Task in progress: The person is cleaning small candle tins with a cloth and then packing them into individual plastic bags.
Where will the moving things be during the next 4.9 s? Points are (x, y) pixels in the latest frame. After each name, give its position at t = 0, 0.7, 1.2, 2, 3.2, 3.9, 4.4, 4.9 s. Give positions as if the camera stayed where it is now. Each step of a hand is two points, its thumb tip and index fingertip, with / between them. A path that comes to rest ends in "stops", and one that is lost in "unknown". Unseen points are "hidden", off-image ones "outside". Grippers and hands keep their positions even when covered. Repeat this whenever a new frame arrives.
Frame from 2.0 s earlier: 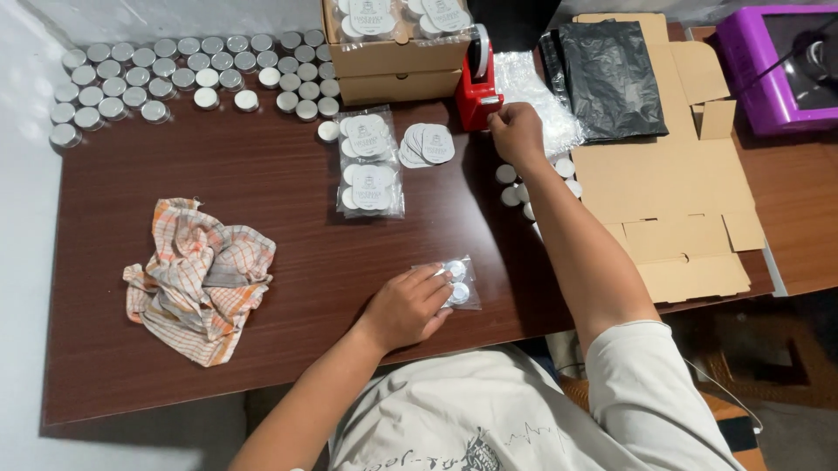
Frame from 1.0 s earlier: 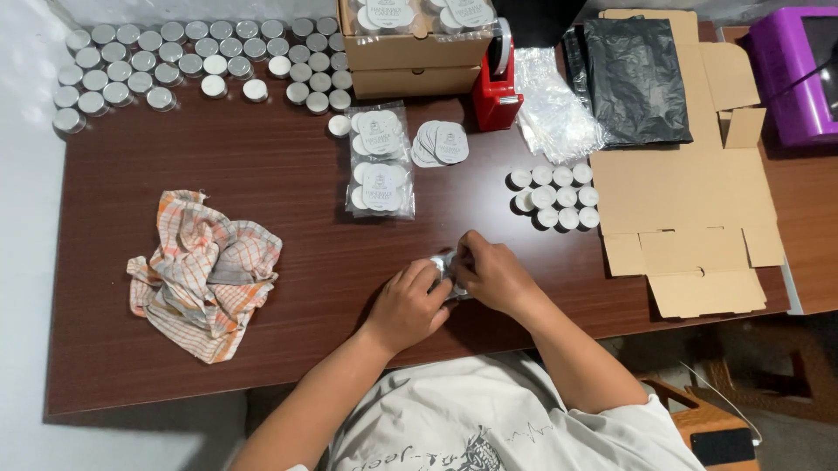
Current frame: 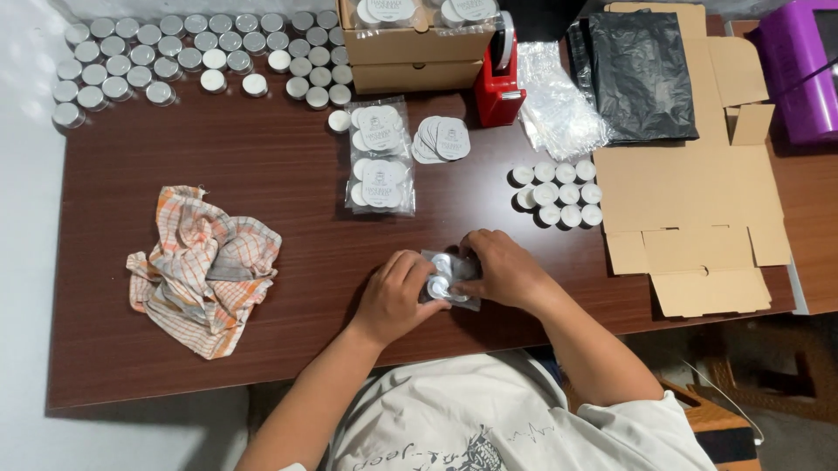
clear bag of candles with label: (449, 279) (409, 257) (396, 253) (382, 242) stops
clear plastic bag: hidden hidden hidden hidden (598, 94) (451, 226) (455, 240) (453, 245)
white tealight candle tin: (526, 196) (526, 196) (526, 196) (526, 196) (526, 196) (526, 196) (541, 200) (520, 261)
left hand: (446, 302)/(432, 273) (400, 274)/(381, 268) (371, 265)/(366, 268) (386, 257)/(381, 258) (424, 278)/(417, 277) (463, 233)/(463, 229) (463, 248)/(461, 248) (464, 256)/(467, 261)
right hand: (459, 289)/(463, 254) (421, 286)/(415, 267) (416, 275)/(419, 239) (413, 262)/(409, 241) (632, 129)/(628, 125) (510, 250)/(511, 228) (536, 215)/(545, 186) (518, 275)/(517, 255)

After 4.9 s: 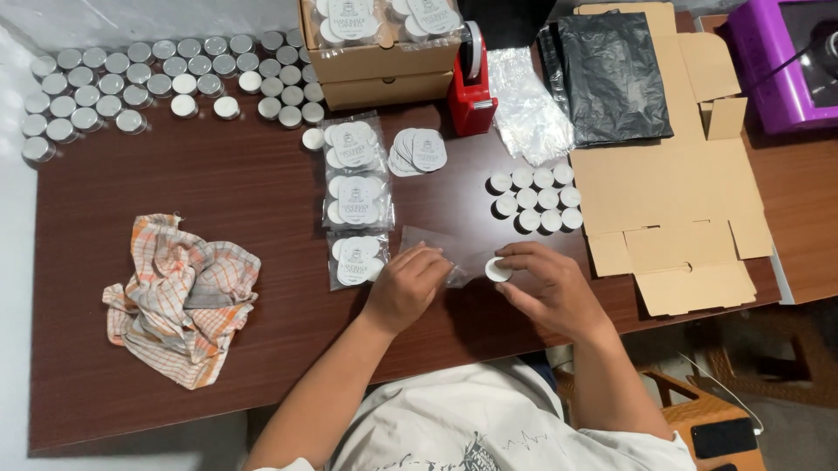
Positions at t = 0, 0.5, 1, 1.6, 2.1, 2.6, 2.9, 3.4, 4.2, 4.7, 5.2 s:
clear plastic bag: (433, 255) (430, 248) (429, 252) (437, 240) (438, 238) (436, 235) (438, 236) (435, 234) stops
white tealight candle tin: (498, 270) (479, 254) (454, 236) stops
white tealight candle tin: (529, 220) (529, 220) (529, 220) (521, 232) (489, 275) (466, 259) (429, 244) stops
white tealight candle tin: (505, 205) (505, 205) (505, 205) (505, 205) (505, 205) (505, 205) (505, 205) (506, 204) (481, 279) (454, 255) (440, 249)
left hand: (445, 265)/(448, 270) (455, 276)/(471, 269) (466, 287)/(471, 285) (451, 280)/(453, 284) (459, 288)/(452, 274) (457, 279)/(451, 282) (460, 275)/(458, 282) (455, 278)/(448, 281) stops
right hand: (497, 283)/(494, 263) (485, 269)/(484, 257) (486, 261)/(479, 252) (516, 247)/(517, 230) (481, 289)/(488, 274) (474, 281)/(466, 278) (477, 293)/(470, 289) (511, 240)/(507, 209) (478, 290)/(484, 279) (477, 280)/(475, 282) (518, 238)/(513, 222)

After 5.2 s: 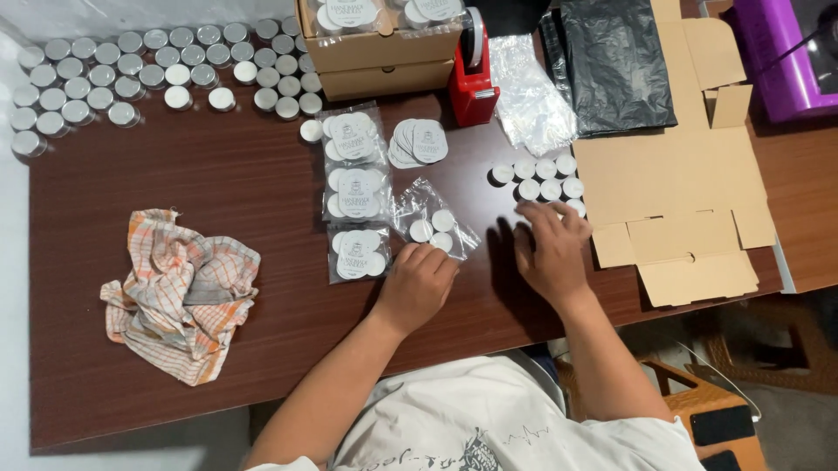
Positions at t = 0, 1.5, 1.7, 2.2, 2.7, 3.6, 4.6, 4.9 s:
white tealight candle tin: (443, 220) (443, 220) (437, 213) (439, 197) stops
white tealight candle tin: (420, 230) (420, 230) (413, 223) (424, 213) (420, 209) stops
white tealight candle tin: (441, 242) (441, 242) (437, 236) (442, 234) (435, 227) stops
white tealight candle tin: (529, 190) (463, 234) (457, 228) (456, 218) stops
white printed label card: (428, 141) (428, 141) (428, 141) (428, 141) (428, 141) (428, 141) (429, 141) (451, 182)
right hand: (520, 229)/(515, 213) (471, 244)/(464, 223) (472, 240)/(468, 230) (471, 234)/(466, 226) (455, 239)/(467, 223) (465, 247)/(464, 229) (435, 152)/(435, 155) (466, 178)/(457, 180)

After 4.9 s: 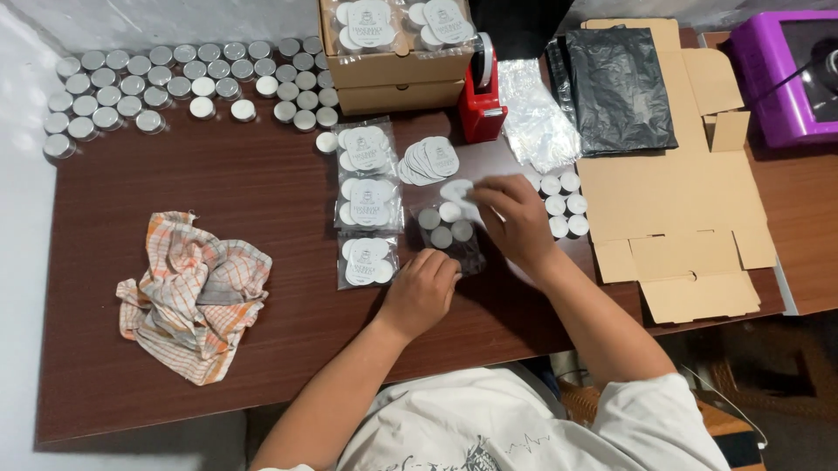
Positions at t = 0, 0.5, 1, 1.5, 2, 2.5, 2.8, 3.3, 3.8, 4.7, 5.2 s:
clear plastic bag: (448, 234) (450, 231) (445, 227) (447, 227) (446, 227) (445, 226) (445, 231) (448, 232) (457, 264) (459, 269) (457, 275)
white printed label card: (461, 196) (478, 276) (456, 239) (453, 226) (451, 223) (443, 221) (444, 222) (447, 224) hidden hidden hidden
left hand: (454, 274)/(452, 275) (458, 272)/(455, 267) (461, 272)/(456, 271) (460, 273)/(456, 274) (465, 274)/(458, 274) (463, 276)/(457, 277) (452, 291)/(450, 276) (441, 264)/(445, 263) (431, 251)/(432, 247) (439, 256)/(443, 249) (419, 255)/(423, 262)
right hand: (476, 194)/(467, 195) (484, 285)/(485, 291) (460, 269)/(472, 265) (469, 246)/(474, 238) (462, 250)/(468, 212) (463, 255)/(458, 217) (487, 268)/(469, 231) (489, 248)/(476, 240) (487, 242)/(480, 228) (483, 244)/(481, 236) (481, 255)/(479, 256)

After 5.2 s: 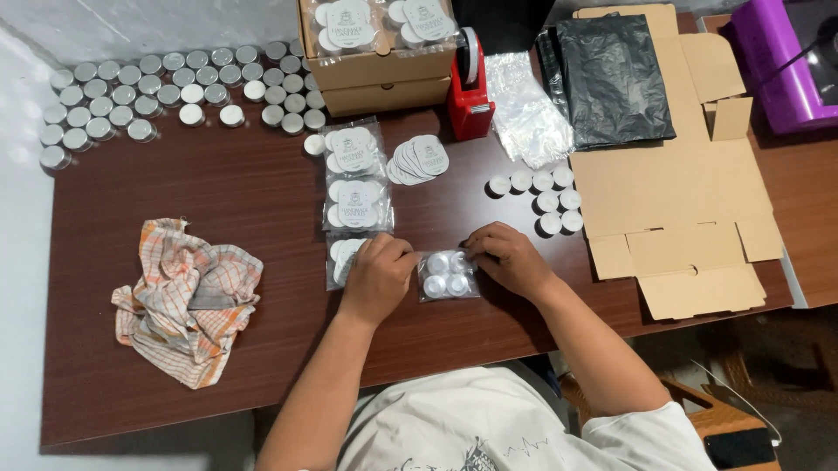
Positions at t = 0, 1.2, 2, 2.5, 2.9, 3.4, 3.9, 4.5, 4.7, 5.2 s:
clear plastic bag: (448, 275) (454, 274) (455, 274) (454, 273) (455, 272) (452, 268) (448, 265) (451, 265) (452, 263) (457, 244)
left hand: (409, 255)/(413, 263) (445, 297)/(445, 274) (445, 299)/(446, 273) (446, 299)/(447, 274) (448, 299)/(448, 274) (449, 289)/(445, 270) (441, 289)/(441, 267) (445, 292)/(439, 265) (444, 290)/(439, 264) (454, 284)/(420, 255)
right hand: (472, 254)/(469, 255) (499, 109)/(500, 101) (486, 116)/(482, 118) (483, 122)/(483, 131) (485, 131)/(485, 130) (462, 273)/(461, 260) (454, 265)/(461, 255) (462, 267)/(466, 226) (458, 270)/(464, 237) (468, 253)/(469, 230)

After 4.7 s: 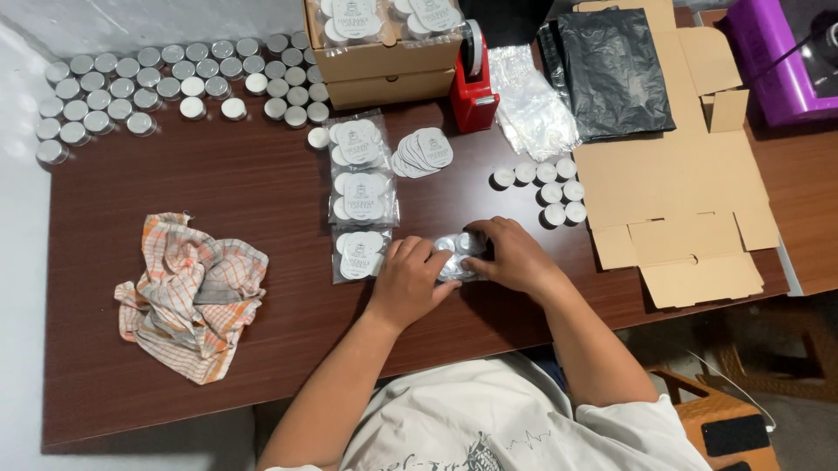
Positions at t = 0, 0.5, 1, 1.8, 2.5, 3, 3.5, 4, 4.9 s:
clear plastic bag: (458, 256) (466, 237) (436, 236) (447, 249) (380, 255) (369, 261) stops
white printed label card: hidden hidden (433, 233) (451, 247) (381, 254) (370, 259) stops
clear plastic bag: hidden hidden hidden hidden hidden hidden (537, 114) (533, 113) (442, 226)
left hand: (452, 283)/(447, 257) (463, 276)/(430, 247) (429, 240)/(426, 229) (420, 224)/(440, 235) (362, 244)/(361, 235) (353, 250)/(337, 242) (478, 306)/(471, 289) (474, 306)/(469, 291) (444, 223)/(442, 223)
right hand: (467, 262)/(471, 230) (476, 245)/(477, 222) (470, 275)/(472, 210) (465, 238)/(456, 236) (469, 242)/(460, 231) (467, 248)/(461, 236) (538, 169)/(536, 153) (549, 143)/(552, 151) (469, 232)/(466, 208)

